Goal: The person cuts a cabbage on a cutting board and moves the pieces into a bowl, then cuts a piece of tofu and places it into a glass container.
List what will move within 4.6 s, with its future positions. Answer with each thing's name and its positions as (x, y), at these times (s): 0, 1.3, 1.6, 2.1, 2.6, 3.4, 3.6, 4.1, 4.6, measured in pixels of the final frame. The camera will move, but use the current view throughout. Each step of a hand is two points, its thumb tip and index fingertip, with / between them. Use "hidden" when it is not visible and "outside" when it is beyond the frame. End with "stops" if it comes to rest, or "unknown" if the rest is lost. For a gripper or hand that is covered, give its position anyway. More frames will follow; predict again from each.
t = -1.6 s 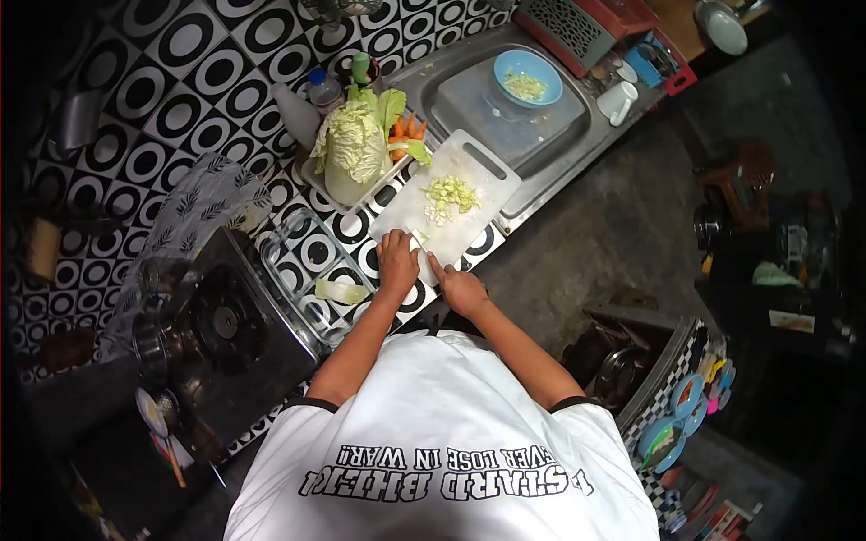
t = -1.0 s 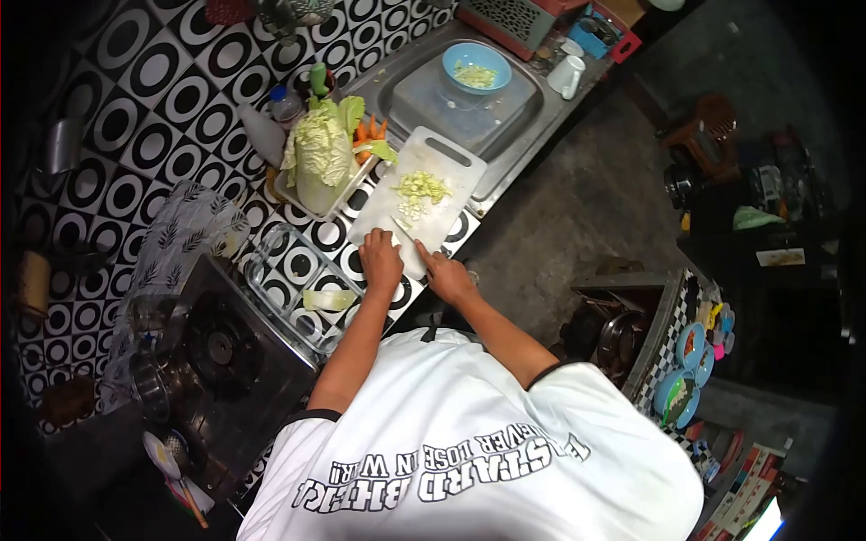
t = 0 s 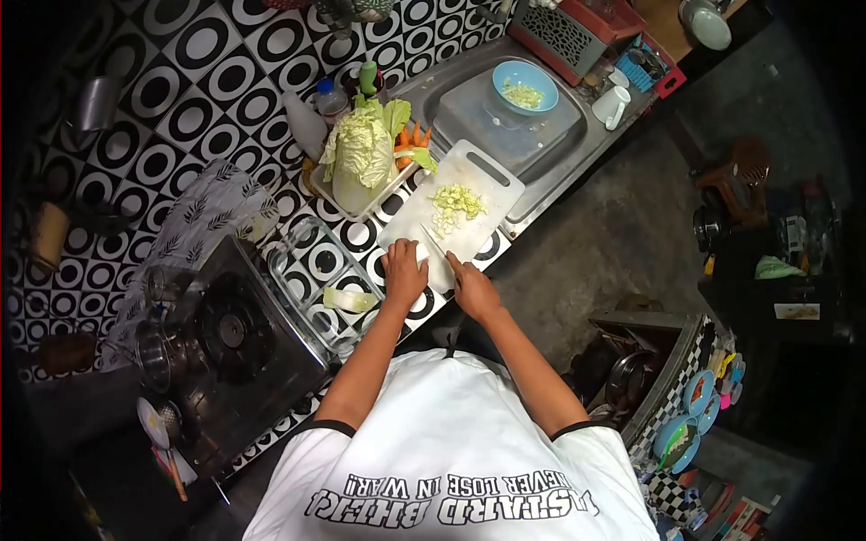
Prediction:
kitchen knife: (438, 246) (434, 268) (434, 269) (434, 267) (432, 261) (425, 259) (425, 259) (428, 262) (431, 265)
right hand: (460, 282)/(450, 252) (450, 300)/(444, 273) (452, 303)/(444, 273) (454, 307)/(446, 273) (449, 300)/(445, 266) (430, 289)/(430, 269) (430, 290)/(430, 268) (434, 288)/(437, 277) (442, 299)/(443, 270)

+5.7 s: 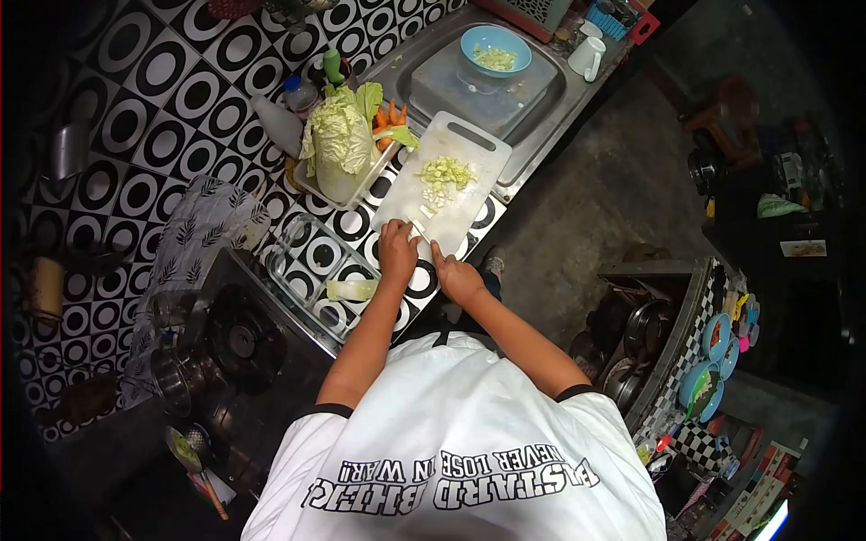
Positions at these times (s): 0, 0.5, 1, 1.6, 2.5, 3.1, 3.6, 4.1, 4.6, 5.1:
right hand: (446, 273)/(436, 241) (450, 259)/(437, 226) (448, 256)/(433, 224) (441, 264)/(427, 234) (440, 270)/(430, 240) (437, 270)/(433, 243) (439, 274)/(434, 246) stops

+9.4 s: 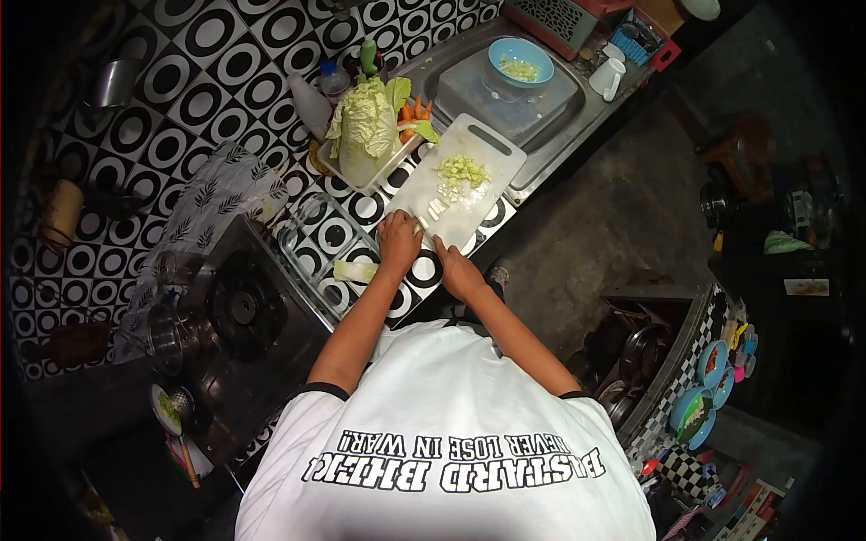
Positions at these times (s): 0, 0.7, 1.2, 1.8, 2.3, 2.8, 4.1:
kitchen knife: (428, 233) (428, 233) (429, 233) (430, 233) (429, 234) (425, 228) (470, 219)
white cabbage stem piece: (417, 227) (417, 226) (417, 226) (416, 226) (416, 226) (417, 227) (418, 206)
left hand: (421, 234)/(417, 222) (421, 234)/(418, 223) (421, 233)/(416, 221) (421, 234)/(416, 221) (420, 233)/(417, 221) (421, 233)/(416, 222) (423, 214)/(415, 200)
right hand: (451, 270)/(439, 236) (448, 269)/(438, 237) (447, 268)/(440, 237) (448, 270)/(441, 236) (447, 269)/(440, 236) (442, 267)/(438, 233) (499, 257)/(485, 223)

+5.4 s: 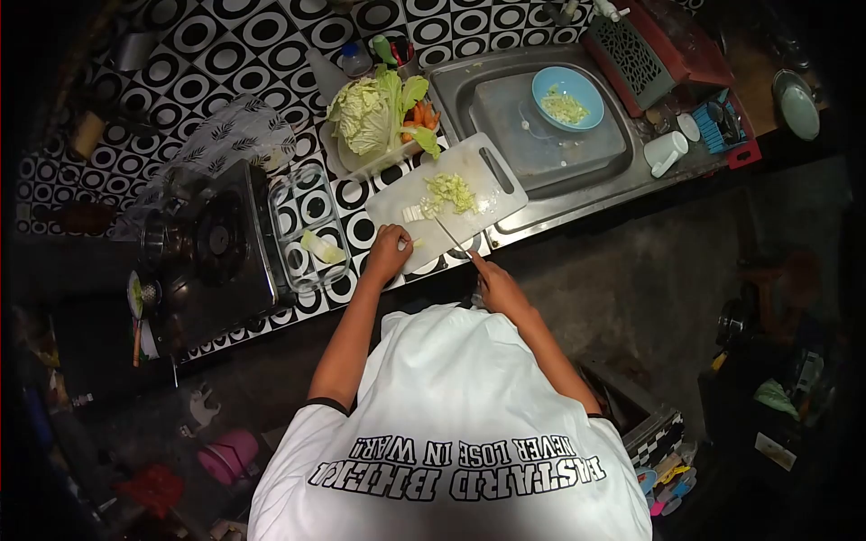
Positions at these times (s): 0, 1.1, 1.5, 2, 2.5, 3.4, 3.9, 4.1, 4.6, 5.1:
kitchen knife: (457, 243) (425, 258) (411, 260) (409, 263) (406, 264) (404, 262) (403, 259) (402, 261) (405, 262) (409, 256)
right hand: (481, 282)/(470, 251) (444, 300)/(439, 266) (423, 306)/(422, 272) (412, 303)/(418, 274) (409, 302)/(417, 274) (406, 310)/(412, 272) (404, 300)/(412, 269) (404, 301)/(411, 270) (407, 306)/(414, 272) (417, 304)/(417, 265)

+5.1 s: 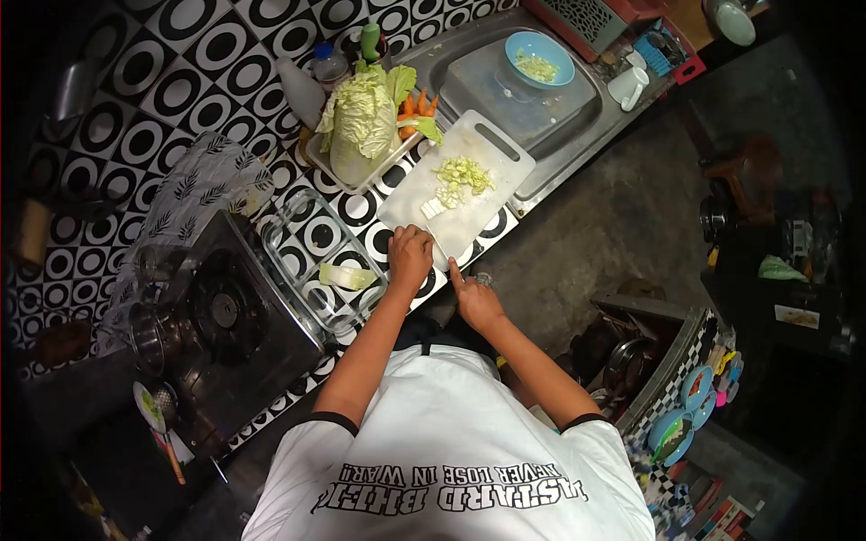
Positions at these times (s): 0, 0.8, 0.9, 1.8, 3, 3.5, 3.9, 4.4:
right hand: (466, 296)/(454, 258) (481, 268)/(453, 237) (479, 269)/(452, 237) (473, 283)/(454, 247) (472, 292)/(455, 259) stops

